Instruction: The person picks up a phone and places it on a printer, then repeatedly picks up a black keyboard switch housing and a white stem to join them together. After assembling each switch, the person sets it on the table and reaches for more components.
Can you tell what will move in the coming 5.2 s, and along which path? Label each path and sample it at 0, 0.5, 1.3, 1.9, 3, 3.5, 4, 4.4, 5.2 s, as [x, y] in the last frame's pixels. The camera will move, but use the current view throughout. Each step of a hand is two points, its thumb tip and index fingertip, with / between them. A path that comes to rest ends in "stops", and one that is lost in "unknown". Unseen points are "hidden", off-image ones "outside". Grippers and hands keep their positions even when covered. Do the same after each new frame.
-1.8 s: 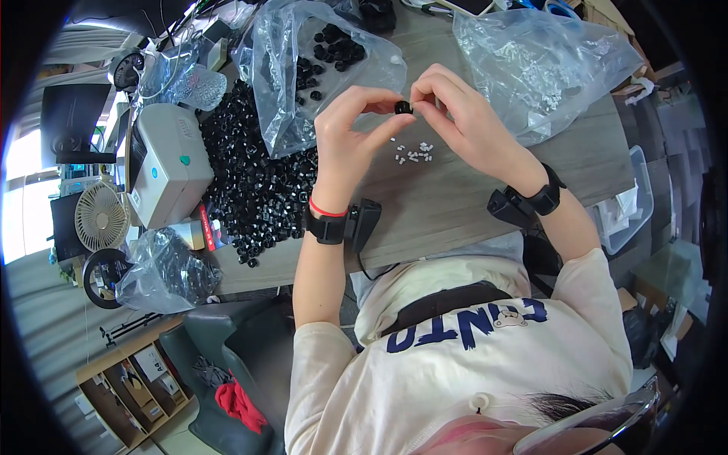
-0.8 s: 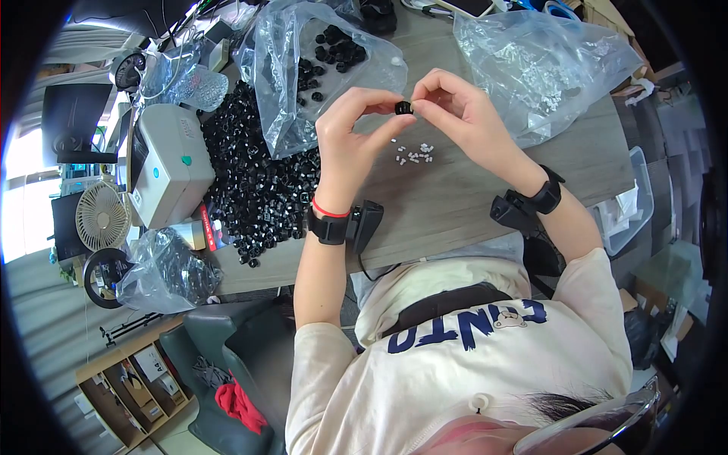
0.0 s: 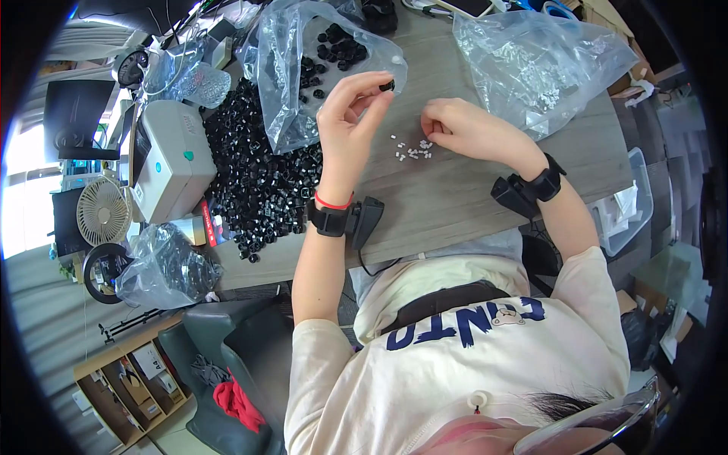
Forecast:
black switch housing: [387, 85] [394, 91] [397, 95] [409, 96] [407, 96] [407, 97] [406, 101] hidden hidden
left hand: [391, 98]/[386, 77] [396, 100]/[395, 83] [400, 103]/[395, 88] [407, 108]/[386, 73] [405, 106]/[383, 74] [405, 105]/[383, 75] [402, 106]/[386, 80] [246, 120]/[238, 109] [315, 92]/[322, 83]
right hand: [430, 133]/[432, 128] [429, 136]/[429, 133] [432, 117]/[430, 110] [428, 96]/[427, 92] [425, 97]/[425, 93] [422, 99]/[426, 95] [422, 100]/[426, 95] [429, 125]/[430, 120] [425, 131]/[425, 127]

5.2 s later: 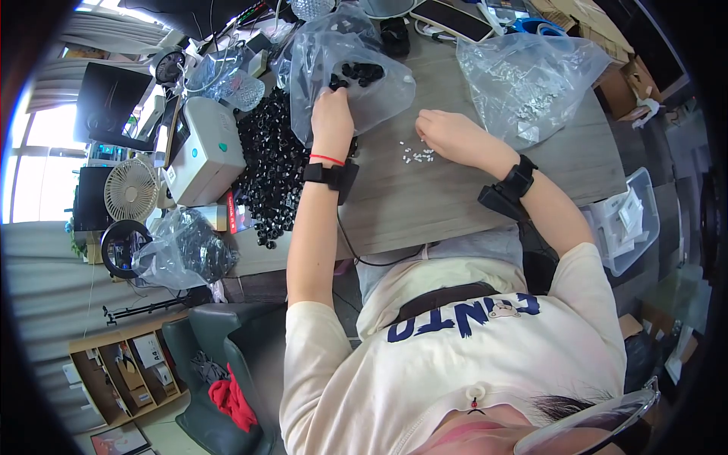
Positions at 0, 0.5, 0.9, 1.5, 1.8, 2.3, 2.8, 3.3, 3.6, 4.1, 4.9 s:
black switch housing: hidden [394, 106] [405, 116] [412, 122] [412, 124] [412, 126] [410, 125] [378, 102] [380, 101] [381, 103] [395, 108]
left hand: [338, 103]/[345, 95] [394, 115]/[391, 100] [407, 125]/[402, 110] [415, 132]/[408, 119] [414, 134]/[407, 119] [412, 134]/[408, 122] [411, 135]/[407, 121] [376, 106]/[377, 96] [382, 107]/[380, 95] [383, 109]/[381, 97] [396, 116]/[389, 102]
right hand: [428, 138]/[428, 134] [430, 139]/[429, 132] [423, 115]/[425, 113] [423, 118]/[423, 113] [422, 120]/[422, 115] [421, 121]/[424, 116] [415, 122]/[422, 119] [404, 137]/[405, 133] [404, 140]/[405, 137] [399, 145]/[400, 142] [405, 104]/[403, 104]

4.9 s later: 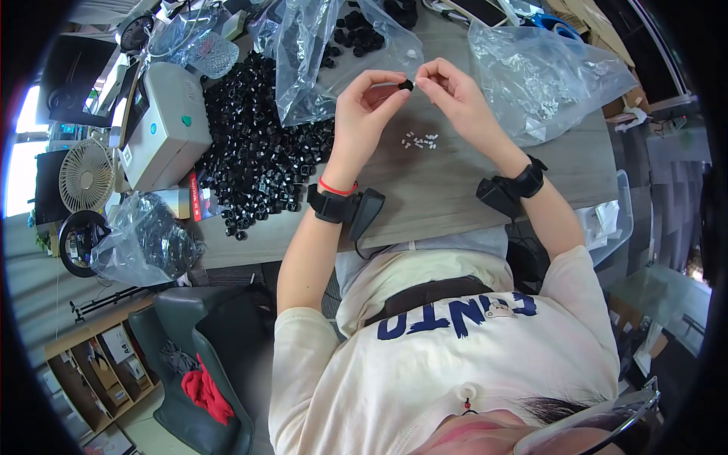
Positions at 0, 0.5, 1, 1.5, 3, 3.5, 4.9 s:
black switch housing: hidden hidden hidden hidden hidden [394, 70] [422, 98]
left hand: [407, 95]/[400, 78] [410, 98]/[400, 77] [410, 99]/[400, 77] [409, 99]/[400, 77] [357, 56]/[357, 47] [394, 78]/[393, 64] [424, 109]/[420, 93]
right hand: [419, 82]/[415, 82] [419, 86]/[419, 84] [421, 88]/[421, 86] [417, 86]/[420, 89] [448, 122]/[449, 121] [444, 127]/[445, 125] [434, 98]/[435, 95]

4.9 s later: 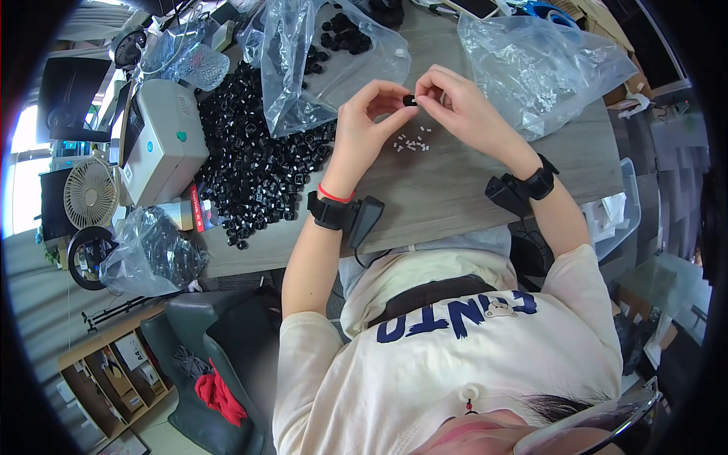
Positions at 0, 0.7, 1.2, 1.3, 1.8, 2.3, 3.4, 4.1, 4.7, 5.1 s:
black switch housing: [409, 100] [402, 91] [394, 88] [396, 89] [401, 93] [410, 96] hidden hidden hidden hidden
small white switch stem: hidden hidden [424, 129] [425, 128] [418, 110] [417, 97] hidden hidden hidden hidden
left hand: [412, 111]/[408, 94] [405, 102]/[405, 87] [394, 93]/[395, 79] [395, 95]/[396, 80] [399, 100]/[397, 80] [405, 103]/[401, 78] [312, 102]/[309, 85] [295, 95]/[295, 80] [314, 75]/[321, 66] [313, 80]/[312, 71]
right hand: [421, 100]/[423, 97] [427, 111]/[433, 110] [434, 125]/[434, 123] [432, 126]/[433, 122] [428, 110]/[428, 107] [428, 98]/[427, 92] [418, 105]/[427, 100] [426, 124]/[429, 122] [422, 125]/[426, 122] [425, 118]/[428, 117]

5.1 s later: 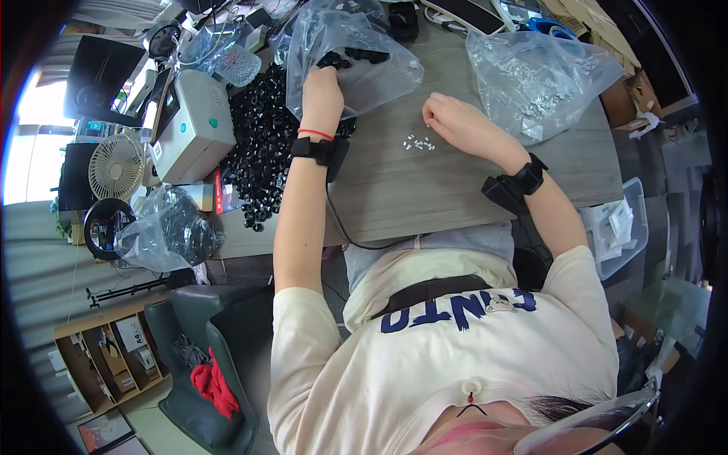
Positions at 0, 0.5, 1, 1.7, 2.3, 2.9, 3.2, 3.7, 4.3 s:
left hand: [336, 83]/[336, 75] [421, 99]/[414, 86] [422, 107]/[412, 92] [420, 107]/[412, 94] [413, 98]/[412, 86] [405, 93]/[402, 81] [408, 97]/[402, 85] [408, 96]/[403, 85] [408, 98]/[405, 78]
right hand: [431, 119]/[434, 119] [431, 89]/[430, 87] [426, 95]/[425, 95] [426, 96]/[425, 96] [424, 97]/[424, 99] [429, 134]/[428, 133] [428, 134]/[429, 132] [423, 102]/[422, 100] [426, 89]/[422, 95]

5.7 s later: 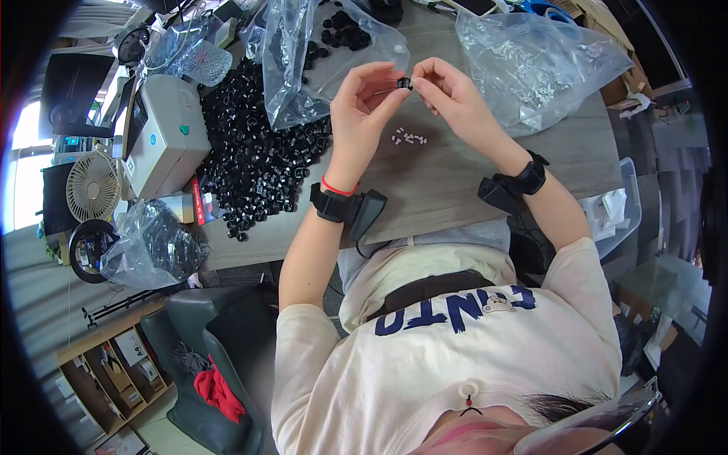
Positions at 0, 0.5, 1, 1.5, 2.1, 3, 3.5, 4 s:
left hand: [404, 94]/[391, 65] [404, 94]/[390, 64] [404, 90]/[391, 66] [213, 102]/[215, 94] [233, 98]/[227, 82] [318, 51]/[321, 52] [388, 78]/[385, 60] [401, 85]/[400, 68]
right hand: [415, 81]/[411, 81] [413, 80]/[410, 81] [413, 78]/[411, 75] [417, 126]/[420, 123] [421, 132]/[422, 127] [427, 109]/[428, 107] [432, 111]/[430, 105] [418, 73]/[418, 71]

